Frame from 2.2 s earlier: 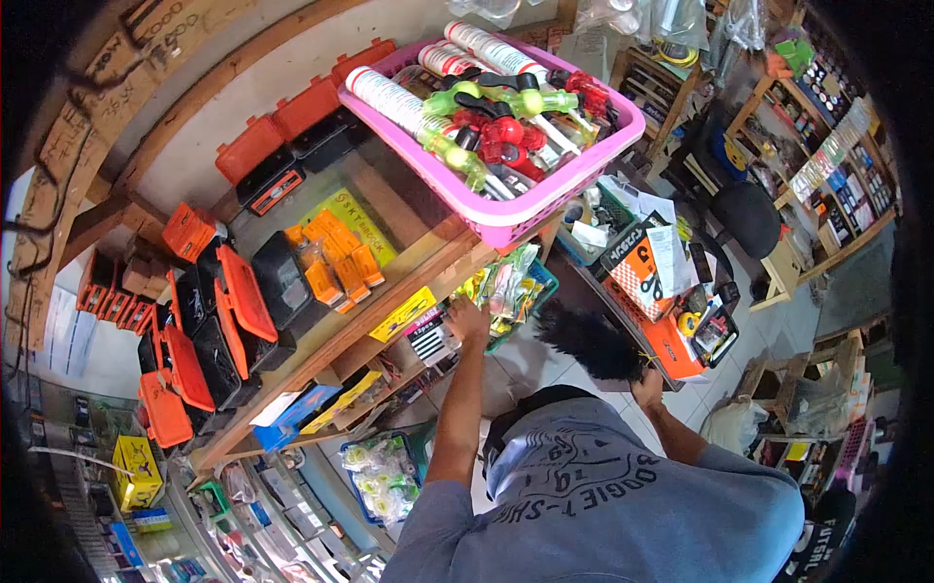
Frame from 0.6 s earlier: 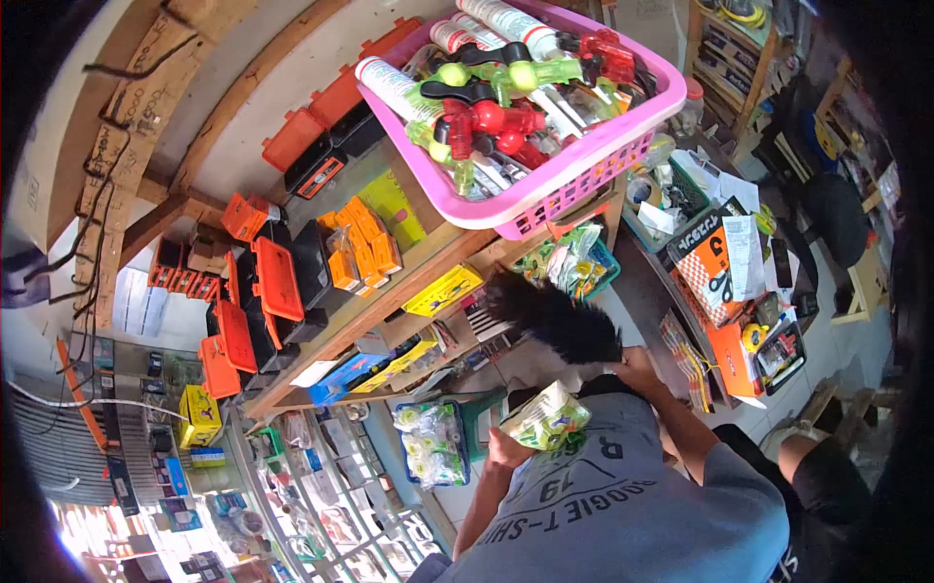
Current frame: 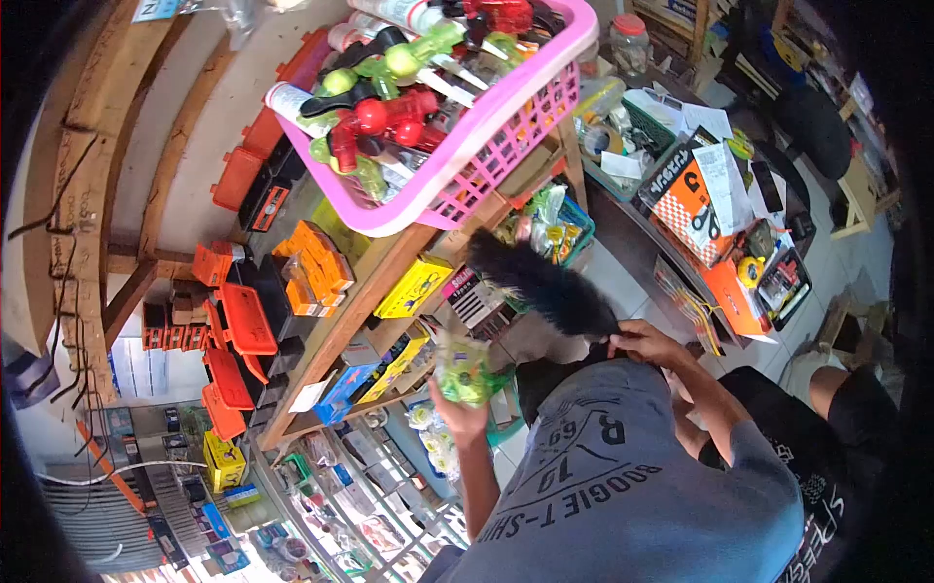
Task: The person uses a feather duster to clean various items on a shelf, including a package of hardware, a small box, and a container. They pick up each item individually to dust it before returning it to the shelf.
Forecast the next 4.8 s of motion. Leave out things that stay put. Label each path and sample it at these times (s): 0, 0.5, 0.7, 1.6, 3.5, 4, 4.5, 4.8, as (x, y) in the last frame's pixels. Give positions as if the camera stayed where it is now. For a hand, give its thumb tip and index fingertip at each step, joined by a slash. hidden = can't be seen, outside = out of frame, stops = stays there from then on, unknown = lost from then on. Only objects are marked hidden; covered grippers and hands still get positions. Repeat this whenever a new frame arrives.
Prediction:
black feather duster: (546, 287) (488, 348) (502, 315) (505, 370) (513, 371) (487, 338) (484, 325) (482, 342)
green and yellow hardware package: (463, 370) (431, 377) (431, 366) (449, 335) (453, 335) (454, 351) (461, 354) (462, 359)
left hand: (429, 380)/(450, 357) (393, 392)/(409, 360) (392, 385)/(407, 355) (405, 368)/(425, 326) (408, 368)/(425, 331) (412, 360)/(428, 323) (410, 367)/(433, 322) (420, 368)/(442, 337)
right hand: (612, 338)/(618, 347) (592, 387)/(565, 363) (603, 367)/(574, 347) (611, 363)/(585, 350) (610, 360)/(590, 349) (590, 358)/(569, 343) stops

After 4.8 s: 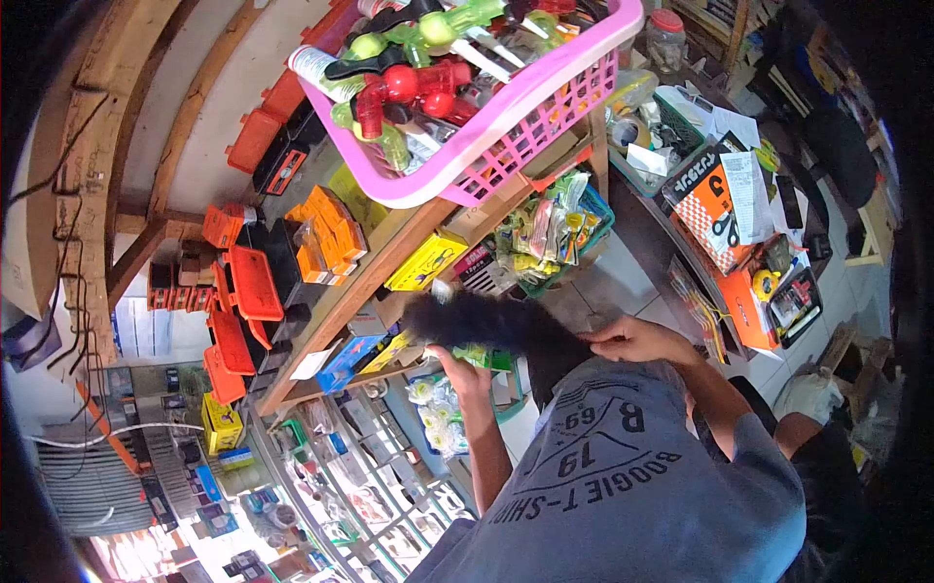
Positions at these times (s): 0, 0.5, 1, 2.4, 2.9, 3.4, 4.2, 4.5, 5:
black feather duster: (492, 324) (493, 315) (493, 319) (478, 289) (471, 300) (467, 330) (461, 324) (451, 319) (455, 348)
green and yellow hardware package: (470, 340) (471, 357) (458, 360) (425, 346) (417, 355) (413, 365) (420, 371) (421, 365) (408, 342)
left hand: (426, 345)/(451, 315) (442, 368)/(460, 346) (439, 380)/(448, 338) (390, 372)/(402, 327) (378, 379)/(390, 332) (381, 383)/(387, 342) (377, 386)/(385, 343) (380, 390)/(387, 345) (383, 378)/(384, 345)
right hand: (597, 348)/(583, 337) (593, 347)/(580, 335) (592, 337)/(578, 327) (584, 318)/(568, 305) (585, 314)/(568, 306) (577, 327)/(558, 318) (574, 334)/(555, 325) (566, 337)/(549, 327) (566, 342)/(549, 332)

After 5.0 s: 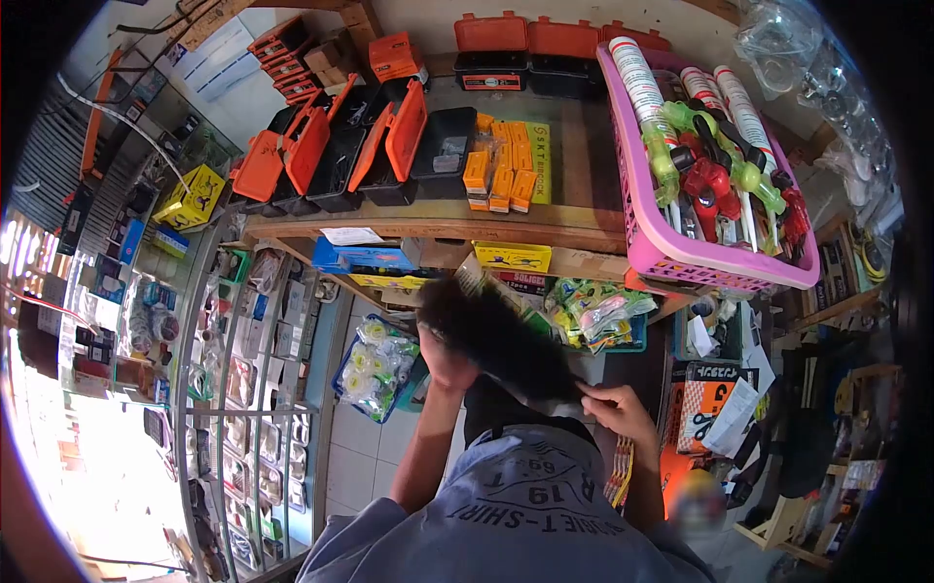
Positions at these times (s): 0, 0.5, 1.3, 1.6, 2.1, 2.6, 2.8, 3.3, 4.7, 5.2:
black feather duster: (496, 340) (500, 350) (497, 363) (491, 373) (498, 351) (512, 326) (482, 358) (438, 382) (412, 352) (356, 351)
green and yellow hardware package: (476, 303) (488, 304) (495, 311) (492, 318) (467, 343) (460, 350) (439, 367) (381, 383) (343, 358) (297, 323)
left hand: (423, 311)/(455, 287) (428, 311)/(464, 288) (432, 322)/(459, 300) (434, 326)/(460, 304) (429, 323)/(451, 303) (396, 340)/(452, 317) (401, 345)/(425, 329) (359, 388)/(374, 374) (331, 388)/(335, 354) (300, 365)/(300, 337)
right hand: (585, 407)/(576, 390) (589, 409)/(579, 392) (588, 416)/(580, 396) (583, 418)/(574, 402) (583, 411)/(573, 399) (584, 400)/(575, 386) (577, 403)/(566, 394) (534, 393)/(539, 401) (514, 380)/(521, 389) (456, 378)/(460, 386)

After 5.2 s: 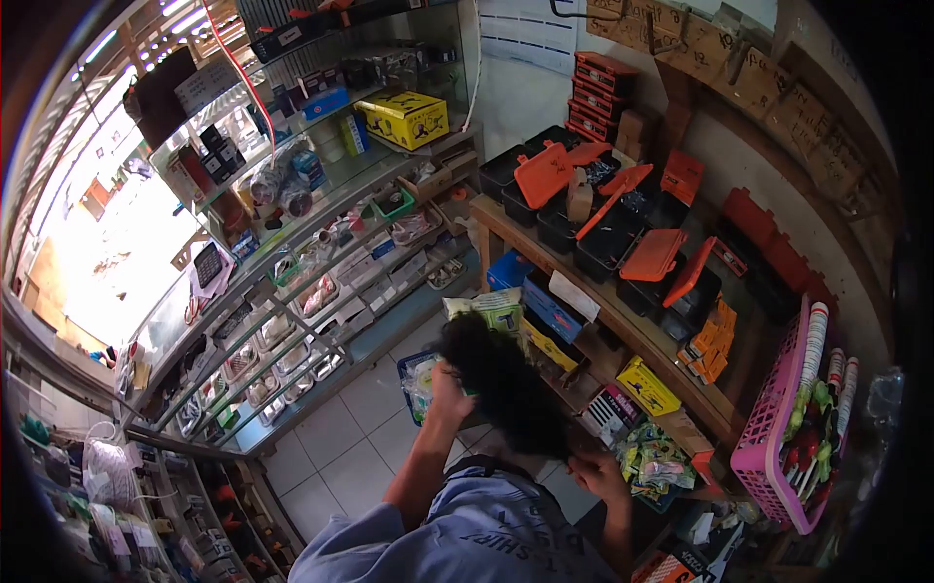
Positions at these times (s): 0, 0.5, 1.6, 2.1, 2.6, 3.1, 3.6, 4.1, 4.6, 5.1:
black feather duster: (505, 385) (505, 369) (535, 389) (536, 389) (538, 355) (499, 372) (495, 385) (536, 371) (540, 388) (559, 406)
green and yellow hardware package: (486, 331) (502, 323) (503, 373) (507, 372) (482, 343) (474, 307) (492, 308) (488, 334) (498, 362) (519, 374)
left hand: (463, 367)/(477, 342) (474, 362)/(489, 332) (466, 362)/(488, 340) (458, 374)/(483, 357) (426, 326)/(475, 322) (426, 311)/(466, 308) (440, 309)/(483, 303) (458, 332)/(492, 323) (504, 374)/(513, 355) (525, 388)/(539, 372)
right hand: (572, 461)/(569, 468) (565, 448)/(560, 434) (611, 458)/(606, 441) (618, 454)/(612, 435) (604, 440)/(602, 420) (555, 449)/(555, 432) (533, 469)/(534, 453) (549, 467)/(552, 450) (559, 482)/(564, 464) (567, 500)/(572, 483)

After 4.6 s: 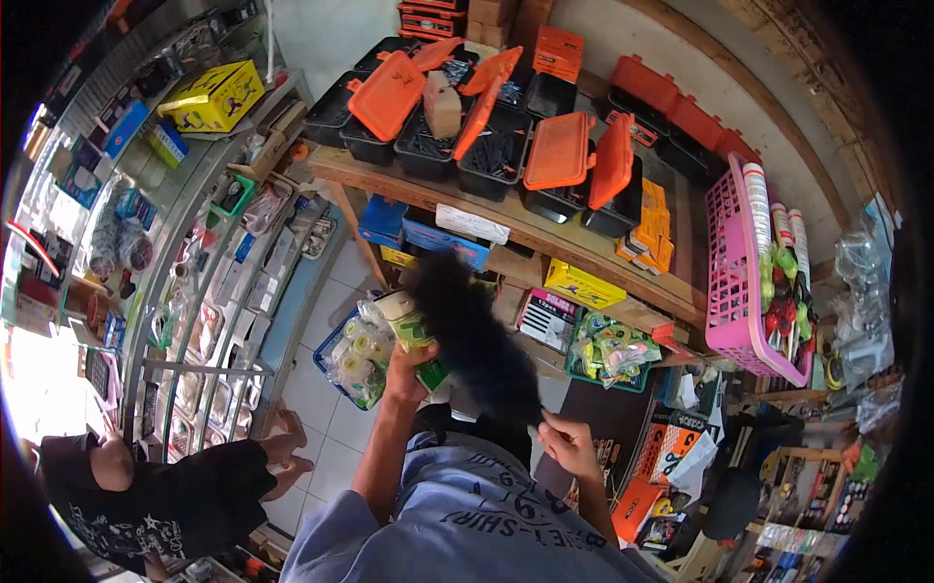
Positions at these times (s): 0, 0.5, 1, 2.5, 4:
black feather duster: (474, 340) (503, 350) (480, 362) (489, 347) (511, 286)
green and yellow hardware package: (416, 335) (444, 335) (457, 316) (434, 345) (476, 373)
left hand: (430, 348)/(428, 318) (458, 349)/(464, 322) (447, 359)/(450, 333) (397, 333)/(425, 316) (435, 352)/(477, 346)
right hand: (543, 430)/(538, 409) (559, 443)/(556, 424) (558, 442)/(551, 424) (558, 437)/(550, 419) (515, 402)/(518, 385)

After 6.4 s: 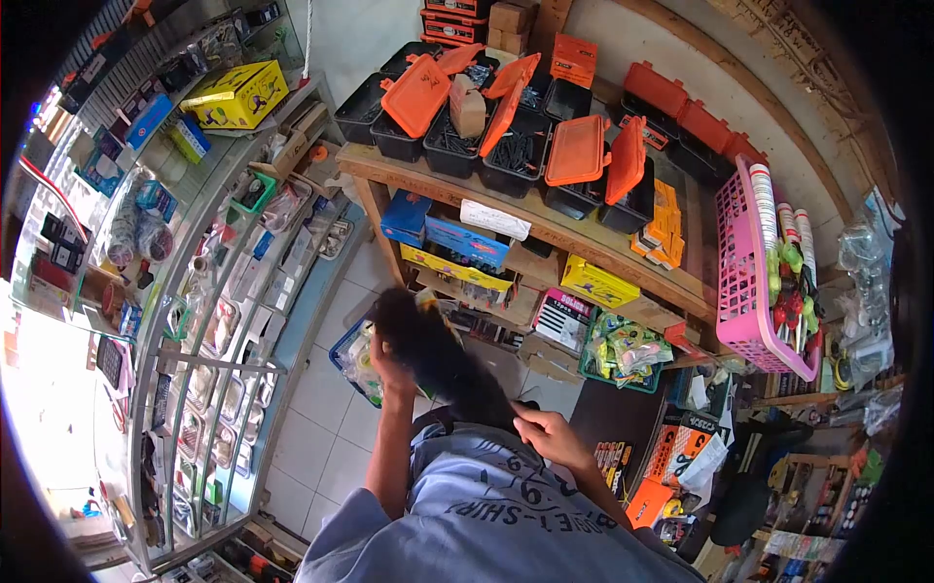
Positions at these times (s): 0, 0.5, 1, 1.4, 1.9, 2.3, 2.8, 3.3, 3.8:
black feather duster: (442, 363) (437, 361) (433, 362) (462, 334) (482, 334) (458, 375) (469, 376) (445, 383) (425, 364)
green and yellow hardware package: (425, 335) (424, 336) (424, 337) (416, 353) (424, 350) (416, 337) (399, 334) (401, 321) (405, 314)
left hand: (380, 327)/(395, 312) (374, 328)/(393, 314) (402, 346)/(410, 333) (401, 359)/(407, 334) (403, 348)/(411, 329) (388, 342)/(399, 324) (365, 330)/(386, 310) (360, 323)/(384, 289) (356, 324)/(381, 283)
right hand: (517, 421)/(509, 401) (514, 421)/(506, 407) (518, 422)/(510, 414) (524, 420)/(516, 413) (542, 415)/(539, 424) (545, 424)/(542, 430) (547, 430)/(541, 427) (528, 435)/(522, 423) (510, 432)/(503, 416)

